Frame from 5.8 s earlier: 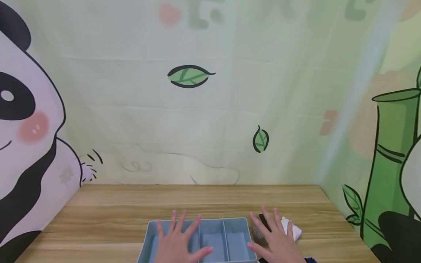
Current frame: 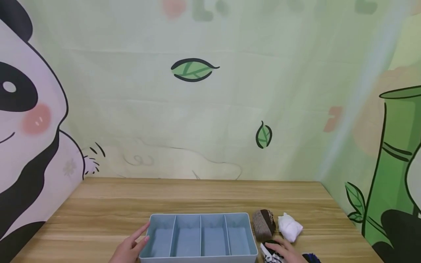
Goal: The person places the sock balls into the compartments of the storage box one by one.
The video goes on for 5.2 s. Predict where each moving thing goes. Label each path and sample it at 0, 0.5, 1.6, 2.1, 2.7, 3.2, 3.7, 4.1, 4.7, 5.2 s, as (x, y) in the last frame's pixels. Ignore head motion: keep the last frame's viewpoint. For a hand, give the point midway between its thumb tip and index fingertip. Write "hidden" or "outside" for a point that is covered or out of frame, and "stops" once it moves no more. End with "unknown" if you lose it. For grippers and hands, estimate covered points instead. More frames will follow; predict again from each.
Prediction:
black-and-white patterned sock ball: (272, 253) (277, 247) (271, 229) (262, 224) (253, 223) (246, 223) (240, 225) (238, 227) stops

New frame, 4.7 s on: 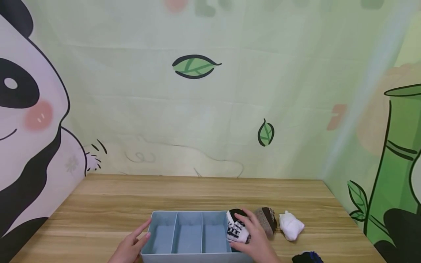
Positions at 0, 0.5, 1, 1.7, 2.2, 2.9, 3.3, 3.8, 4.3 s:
black-and-white patterned sock ball: (238, 226) (239, 226) (238, 228) (237, 234) (240, 237) stops
right hand: (227, 220) (230, 220) (229, 221) (228, 225) (229, 223) (238, 222) (245, 226) (253, 230) (265, 235)

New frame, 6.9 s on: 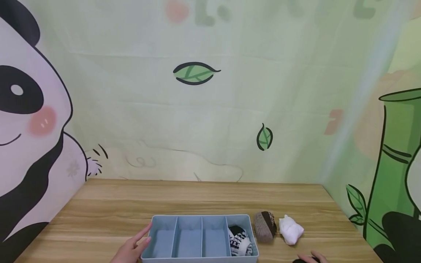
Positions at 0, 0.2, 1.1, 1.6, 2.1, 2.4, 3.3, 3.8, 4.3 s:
black sock ball with blue trim: (304, 261) (304, 261) (305, 259) (305, 257) (304, 255) (302, 252) (291, 244) (280, 238) (275, 235)

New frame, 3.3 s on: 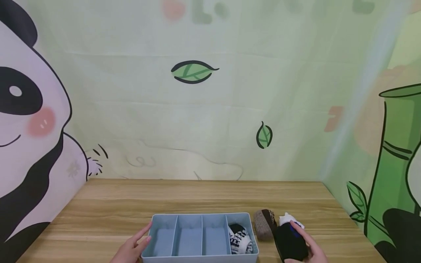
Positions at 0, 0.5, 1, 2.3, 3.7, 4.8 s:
black sock ball with blue trim: (291, 242) (280, 236) (275, 233) (256, 229) (238, 227) (226, 228)
right hand: (278, 229) (269, 226) (264, 223) (248, 220) (231, 217) (220, 219)

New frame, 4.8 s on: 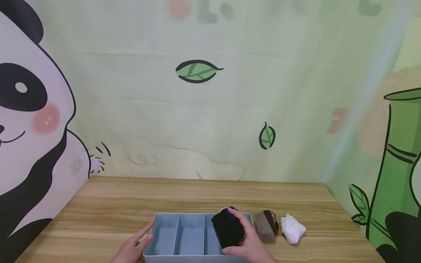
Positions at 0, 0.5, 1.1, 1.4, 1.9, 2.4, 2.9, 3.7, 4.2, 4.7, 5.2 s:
black sock ball with blue trim: (228, 228) (223, 229) (218, 228) (215, 228) (210, 229) (206, 230) (204, 229) (200, 228) (197, 229) (188, 237) (190, 238)
right hand: (222, 219) (217, 219) (212, 219) (209, 219) (205, 220) (201, 220) (199, 219) (195, 219) (192, 221) stops

